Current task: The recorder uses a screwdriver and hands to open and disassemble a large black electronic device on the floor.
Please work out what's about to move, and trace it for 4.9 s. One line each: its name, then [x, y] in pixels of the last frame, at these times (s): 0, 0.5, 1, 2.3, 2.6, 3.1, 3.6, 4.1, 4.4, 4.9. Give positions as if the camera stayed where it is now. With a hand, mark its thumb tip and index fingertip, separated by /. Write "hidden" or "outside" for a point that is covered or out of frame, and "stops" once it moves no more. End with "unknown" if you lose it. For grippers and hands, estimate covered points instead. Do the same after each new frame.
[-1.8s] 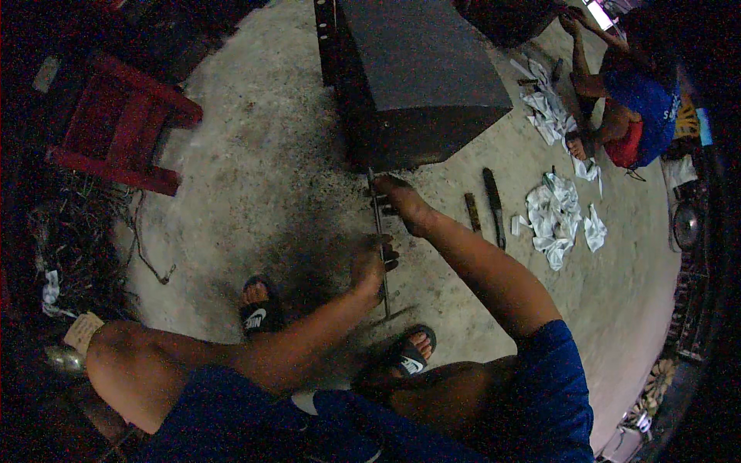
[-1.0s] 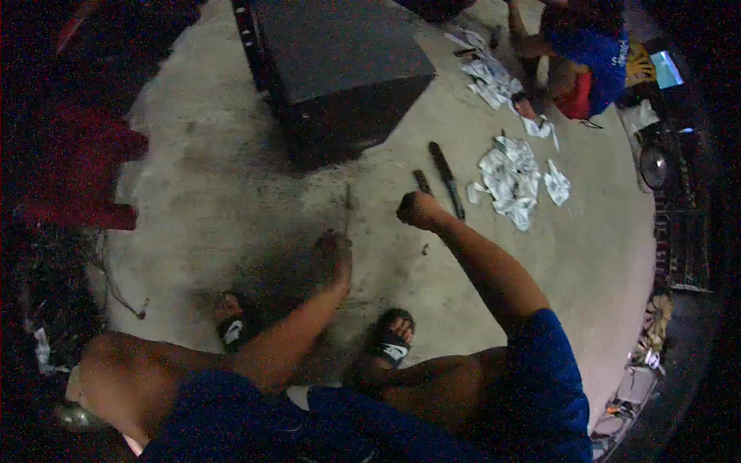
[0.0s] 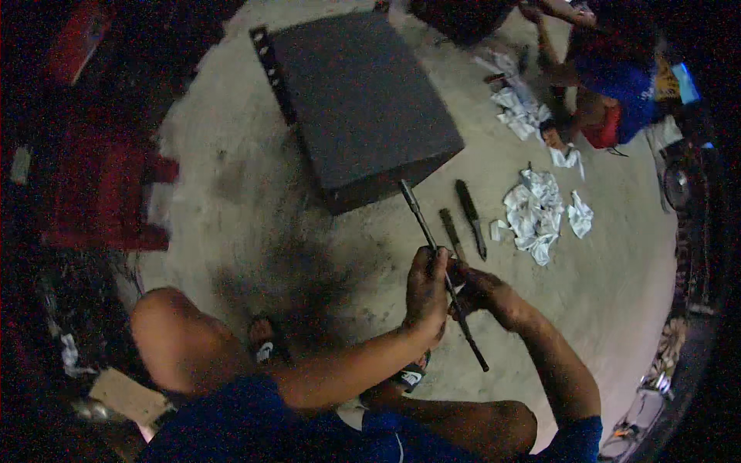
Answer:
T-handle socket wrench: [442, 272] [391, 295] [387, 283] [399, 303] [407, 304] [395, 306] [390, 302] [398, 306] stops
left hand: [443, 252]/[450, 262] [396, 278]/[405, 291] [395, 271]/[403, 288] [401, 298]/[405, 308] [402, 294]/[410, 304] [389, 277]/[396, 288] [389, 276]/[395, 284] [396, 288]/[406, 297] [403, 301]/[410, 308] [385, 287]/[401, 285]
right hand: [466, 282]/[449, 283] [421, 362]/[425, 344] [415, 362]/[416, 342] [411, 398]/[414, 382] [433, 402]/[442, 385] [482, 409]/[453, 385] [444, 393]/[394, 383] [443, 391]/[440, 381] [406, 422]/[405, 400] [416, 415]/[408, 402]

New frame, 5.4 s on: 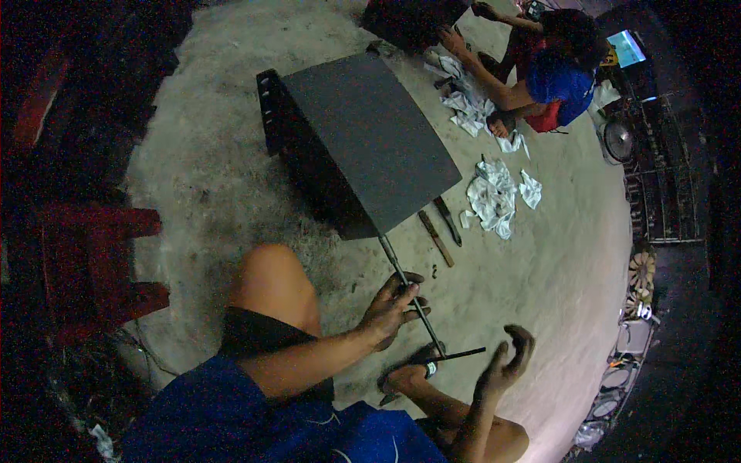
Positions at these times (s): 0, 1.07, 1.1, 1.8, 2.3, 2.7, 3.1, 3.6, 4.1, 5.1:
T-handle socket wrench: [412, 299] [376, 304] [374, 305] [387, 306] [443, 308] stops
black metal device cover: [368, 139] [368, 139] [368, 139] [368, 139] [368, 139] [345, 147] [337, 145] [340, 149] [334, 150] [347, 149]
left hand: [417, 286]/[421, 278] [384, 292]/[387, 285] [382, 291]/[384, 284] [397, 294]/[391, 294] [391, 195]/[381, 173] [301, 61]/[279, 57] [299, 50]/[277, 50] [305, 50]/[279, 52] [301, 50]/[286, 52] [308, 39]/[295, 42]
right hand: [503, 341]/[508, 328] [381, 239]/[386, 237] [381, 240]/[386, 238] [423, 287]/[428, 287] [364, 241]/[357, 237] [344, 224]/[332, 223] [340, 214]/[327, 214] [350, 214]/[333, 219] [344, 216]/[330, 222] [372, 219]/[352, 217]

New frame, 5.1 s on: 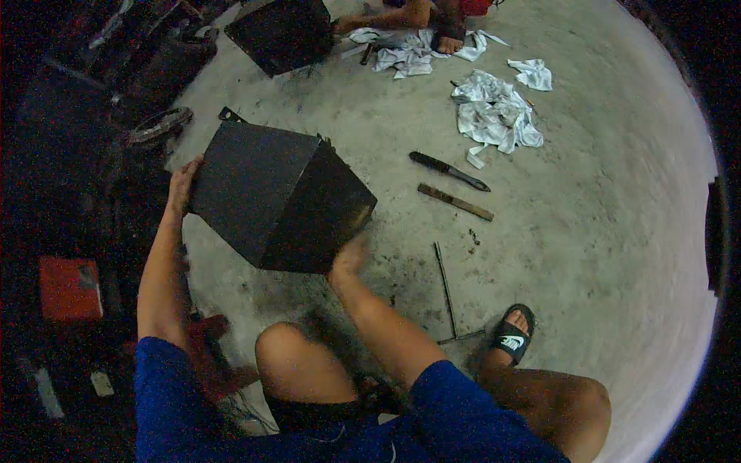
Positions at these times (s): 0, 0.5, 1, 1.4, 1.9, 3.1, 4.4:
black metal device cover: [280, 197] [268, 194] [425, 123] [624, 186] [585, 253] [608, 209] [608, 209]
black device chassis with motor and wiring: [279, 212] [279, 212] [279, 212] [279, 212] [281, 201] [325, 181] [299, 192]
left hand: [194, 156]/[201, 157] [184, 153]/[195, 157] [219, 53]/[233, 50] [313, 231]/[300, 217] [197, 224]/[192, 222] [214, 173]/[215, 181] [282, 233]/[259, 225]
right hand: [363, 230]/[353, 237] [351, 229]/[347, 237] [503, 189]/[496, 178] [671, 145]/[672, 136] [612, 262]/[614, 266] [538, 147]/[540, 142] [335, 166]/[332, 154]

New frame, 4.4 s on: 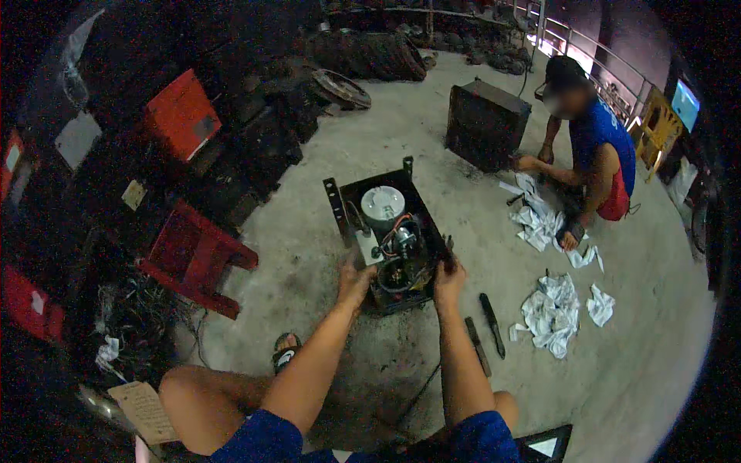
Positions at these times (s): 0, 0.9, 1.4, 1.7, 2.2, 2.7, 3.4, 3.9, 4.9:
wooden-handled wire brush: [477, 346] [477, 346] [471, 338] [488, 320] [360, 204] [340, 211] [325, 215] [346, 203] [344, 209]
left hand: [376, 269]/[363, 247] [360, 248]/[339, 237] [352, 242]/[328, 239] [354, 242]/[327, 243] [365, 245]/[353, 248] [363, 255]/[350, 252] [362, 257]/[355, 251] [368, 257]/[355, 248] [352, 257]/[342, 249]
right hand: [440, 262]/[444, 253] [489, 360]/[495, 357] [478, 364]/[485, 360] [498, 344]/[497, 341] [433, 267]/[418, 231] [420, 287]/[402, 243] [419, 294]/[403, 253] [416, 258]/[404, 227] [405, 277]/[390, 235]

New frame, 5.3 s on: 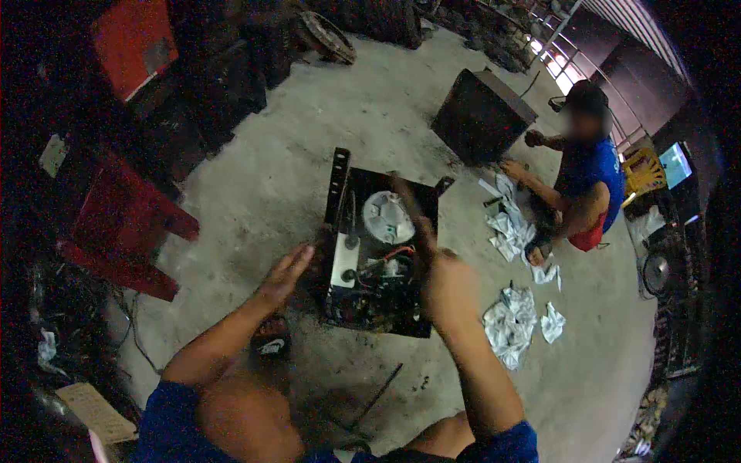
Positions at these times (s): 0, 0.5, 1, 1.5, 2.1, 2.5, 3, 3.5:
black device chassis with motor and wiring: [380, 252] [380, 252] [380, 252] [380, 252] [374, 259] [372, 256] [382, 260] [362, 248]
wooden-handled wire brush: [415, 215] [477, 266] [443, 284] [334, 230] [373, 214] [376, 221] [398, 235] [384, 201]
left hand: [306, 258]/[306, 246] [238, 218]/[240, 208] [256, 238]/[256, 229] [315, 268]/[313, 229] [338, 238]/[368, 212] [339, 247]/[369, 220] [366, 251]/[387, 230] [358, 219]/[363, 208]
right hand: [428, 266]/[428, 227] [470, 315]/[483, 296] [433, 348]/[451, 321] [374, 339]/[397, 294] [414, 260]/[433, 230] [408, 257]/[432, 228] [410, 256]/[437, 229] [396, 242]/[419, 217]

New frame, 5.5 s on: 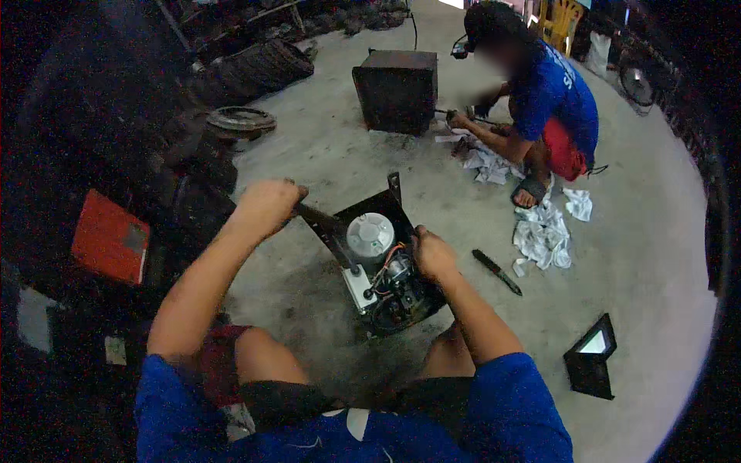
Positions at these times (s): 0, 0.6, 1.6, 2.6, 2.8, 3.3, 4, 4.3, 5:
wooden-handled wire brush: [322, 222] [335, 236] [388, 184] [327, 232] [331, 218] [328, 230] [329, 233] [319, 222] [342, 250]
left hand: [296, 206]/[299, 200] [334, 199]/[335, 195] [373, 159]/[377, 157] [314, 208]/[312, 206] [314, 205]/[326, 201] [305, 221]/[306, 222] [307, 239]/[297, 236] [298, 222]/[294, 215] [320, 239]/[310, 233]

